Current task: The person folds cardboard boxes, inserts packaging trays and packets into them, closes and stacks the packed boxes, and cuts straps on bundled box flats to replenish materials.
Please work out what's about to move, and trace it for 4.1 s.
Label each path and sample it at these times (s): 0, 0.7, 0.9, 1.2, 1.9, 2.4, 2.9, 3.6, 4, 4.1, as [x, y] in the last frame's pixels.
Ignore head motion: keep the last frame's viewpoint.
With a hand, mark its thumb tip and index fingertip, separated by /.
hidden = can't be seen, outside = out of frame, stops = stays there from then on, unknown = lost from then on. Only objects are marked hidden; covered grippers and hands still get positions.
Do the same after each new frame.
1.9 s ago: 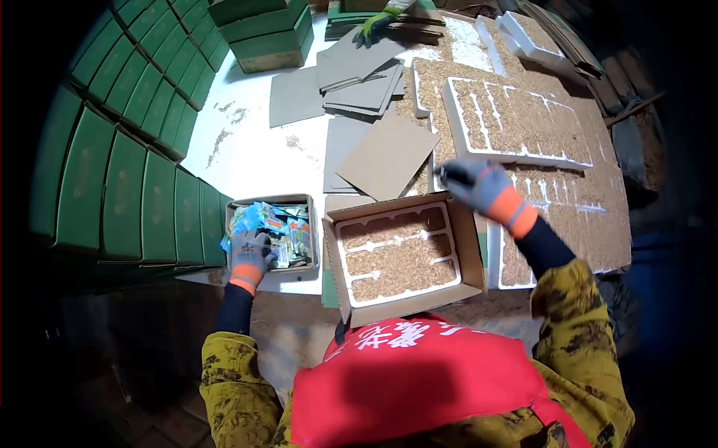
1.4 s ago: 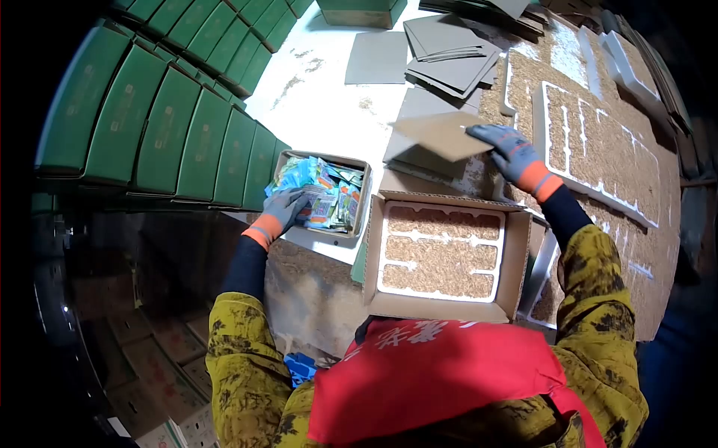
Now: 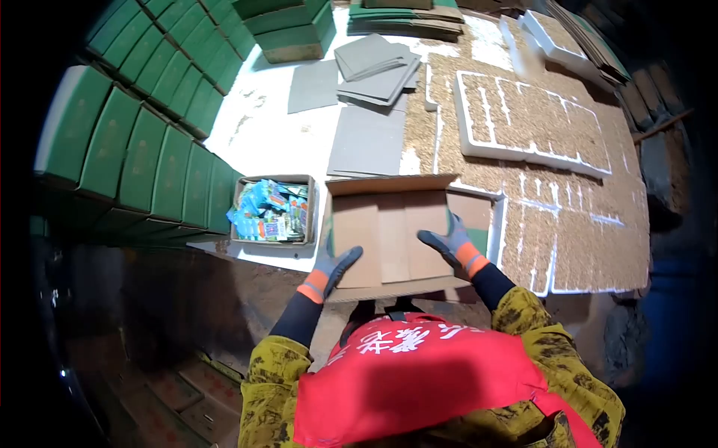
green and brown cardboard box: [390, 237] outside hidden hidden [80, 126] stops
green and brown cardboard box: [471, 222] [471, 222] [471, 222] [471, 222] [471, 222] [407, 237] [420, 241] [416, 280] [389, 265] [376, 265]
right hand: [421, 235]/[446, 209] outside unknown

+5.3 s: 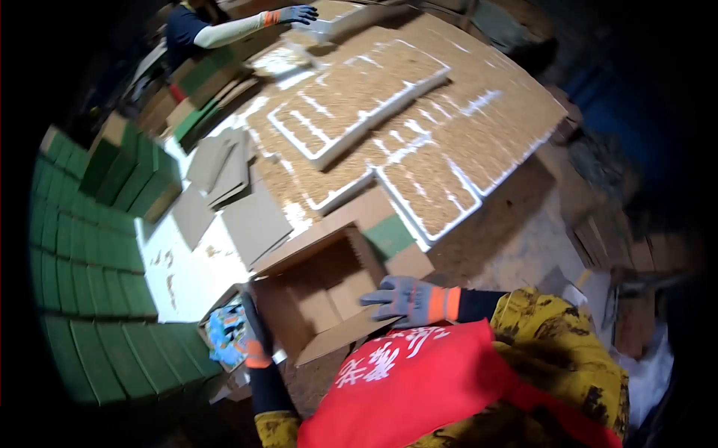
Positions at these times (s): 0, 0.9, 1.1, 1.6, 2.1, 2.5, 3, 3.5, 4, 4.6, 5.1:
green and brown cardboard box: [320, 293] [333, 278] [303, 293] [333, 275] [333, 275] [333, 275] [333, 275] [333, 275] [333, 275] [326, 275] [340, 271]
white tray filled with sawdust: [429, 190] [428, 178] [377, 233] [328, 276] [332, 278] [332, 278] [332, 278] [332, 278] [332, 278] hidden hidden
thin cardboard sheet: [256, 224] [256, 224] [256, 224] [256, 224] [256, 224] [253, 217] [236, 210] [281, 166] [296, 149] [314, 279] [332, 270]
small blue printed packet: hidden hidden hidden hidden hidden hidden hidden [223, 323] [207, 331] hidden hidden
left hand: [260, 305]/[258, 290] [280, 291]/[276, 277] [270, 283]/[273, 267] [246, 318]/[238, 319] [256, 320]/[252, 325] [241, 332]/[242, 334] [233, 336]/[232, 336] [237, 316]/[239, 324] [213, 336]/[211, 331] [289, 309]/[262, 304] [304, 310]/[288, 303]
right hand: [391, 321]/[374, 305] [481, 195]/[469, 186] [439, 223]/[434, 183] [346, 265]/[360, 230] [265, 215]/[267, 208] [281, 217]/[261, 211] [258, 185]/[256, 182] [330, 157]/[328, 154] [365, 146]/[361, 144] [358, 258]/[351, 242] [365, 222]/[350, 209]

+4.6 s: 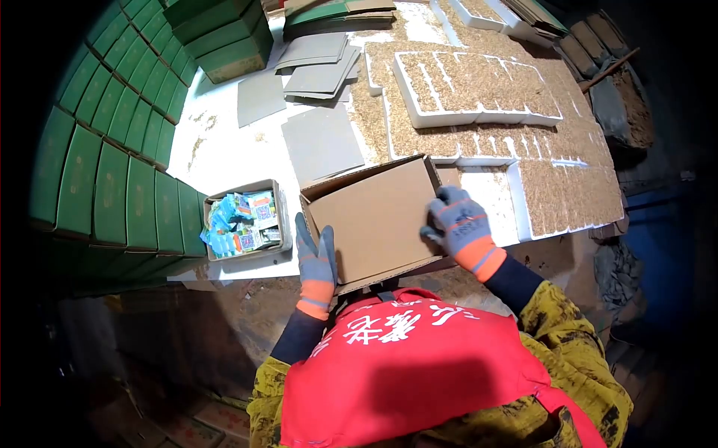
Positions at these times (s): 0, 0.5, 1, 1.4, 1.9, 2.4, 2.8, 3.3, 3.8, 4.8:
green and brown cardboard box: [376, 224] [386, 228] [366, 194] hidden hidden hidden hidden hidden hidden hidden
green and brown cardboard box: [313, 251] [313, 251] [313, 251] [313, 251] [313, 251] [313, 251] [380, 222] [381, 200] [396, 214] [393, 218]
thin cardboard sheet: [374, 222] [390, 223] hidden hidden hidden hidden hidden hidden hidden hidden
left hand: [328, 236]/[301, 216] [335, 244]/[319, 229] [285, 226]/[272, 207] unknown
right hand: [429, 227]/[431, 210] [448, 199]/[437, 180] [426, 184]/[411, 172] unknown

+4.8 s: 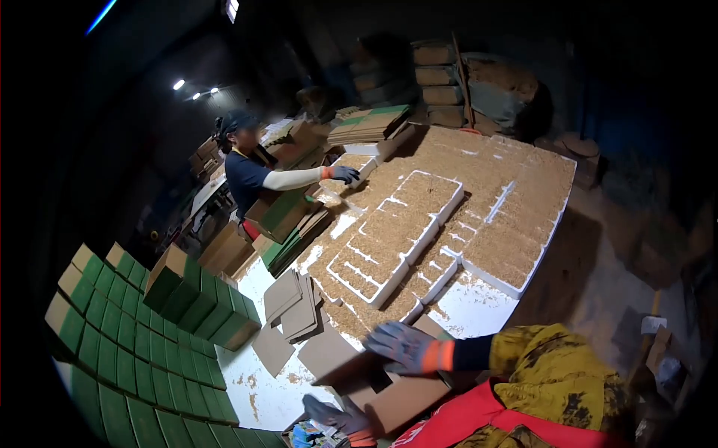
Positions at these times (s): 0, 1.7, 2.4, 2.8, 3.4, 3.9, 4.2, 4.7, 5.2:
green and brown cardboard box: [387, 386] [396, 383] [388, 391] [388, 391] [388, 391] [402, 399] [385, 391] [403, 386] [381, 372]
white tray filled with sawdust: [505, 249] [453, 298] [377, 395] [379, 394] [379, 394] [379, 394] hidden hidden hidden
thin cardboard sheet: [325, 353] [325, 353] [325, 353] [325, 353] [323, 347] [359, 368] [384, 393] [398, 389] hidden
small blue printed packet: hidden hidden hidden [318, 428] [281, 418] hidden hidden hidden hidden
left hand: [347, 394]/[314, 396] [352, 397]/[346, 388] [313, 428]/[304, 430] [319, 430]/[317, 433] [289, 428]/[290, 425] [343, 418]/[330, 418] [358, 412]/[339, 409] [381, 409]/[367, 408] [363, 413]/[348, 409]
right hand: [387, 369]/[370, 343] [501, 291]/[493, 273] [395, 381]/[397, 362] [327, 358]/[333, 351] [339, 349]/[335, 349] [368, 348]/[365, 320] [393, 384]/[378, 375] [408, 351]/[408, 334] [396, 344]/[387, 341]

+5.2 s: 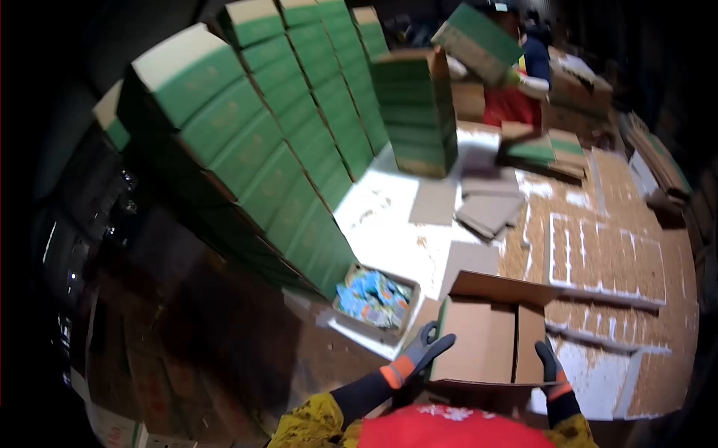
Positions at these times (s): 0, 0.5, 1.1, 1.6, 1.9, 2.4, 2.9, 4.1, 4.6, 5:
green and brown cardboard box: [494, 336] [393, 18] [133, 85] hidden hidden hidden hidden hidden hidden hidden
stack of green boxes: [241, 179] [241, 179] [241, 179] [241, 179] [241, 179] [280, 195] [298, 161] [333, 134] [319, 99] [348, 141]
left hand: [448, 347]/[437, 325] [119, 154]/[112, 144] [142, 126]/[140, 115] unknown
right hand: [540, 344]/[534, 330] [468, 91]/[446, 67] [149, 10]/[172, 14] unknown

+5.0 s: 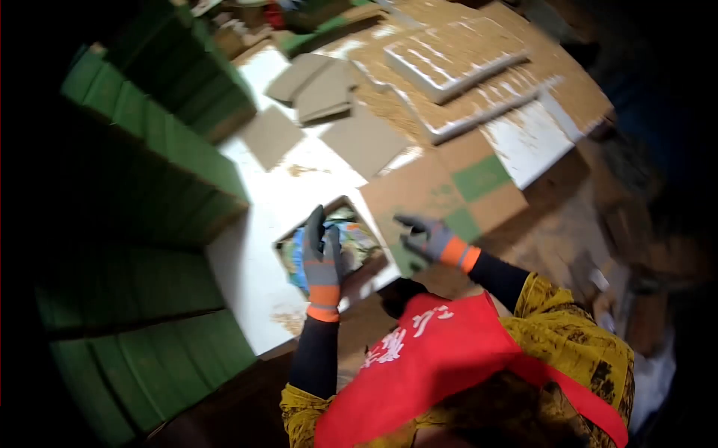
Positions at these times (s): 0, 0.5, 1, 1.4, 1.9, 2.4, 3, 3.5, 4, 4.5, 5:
green and brown cardboard box: [443, 199] [445, 190] [463, 178] [482, 139] [507, 146] [516, 150] [508, 159] [475, 132] [450, 185] [456, 177] [455, 177]
white tray filled with sawdust: [578, 103] [578, 103] [578, 103] [578, 103] [578, 103] [578, 103] [578, 103] [578, 103] [578, 103] [577, 104] [528, 126]
left hand: [331, 231]/[315, 210] [436, 230]/[405, 213] [435, 224]/[410, 207] [456, 173]/[421, 152] [458, 174]/[449, 175] [459, 169]/[443, 180] [460, 167]/[418, 171] [408, 189]/[400, 177] [412, 198]/[404, 194] [423, 185]/[410, 180] [429, 177]/[422, 169]
right hand: [404, 238]/[400, 217] [484, 175]/[495, 155] [501, 166]/[500, 144] [517, 125]/[508, 121] [518, 160]/[503, 114] [567, 163]/[558, 154] [515, 158]/[501, 138] [533, 144]/[520, 131] [596, 125]/[589, 125] [595, 121]/[595, 121] [572, 116]/[554, 95]

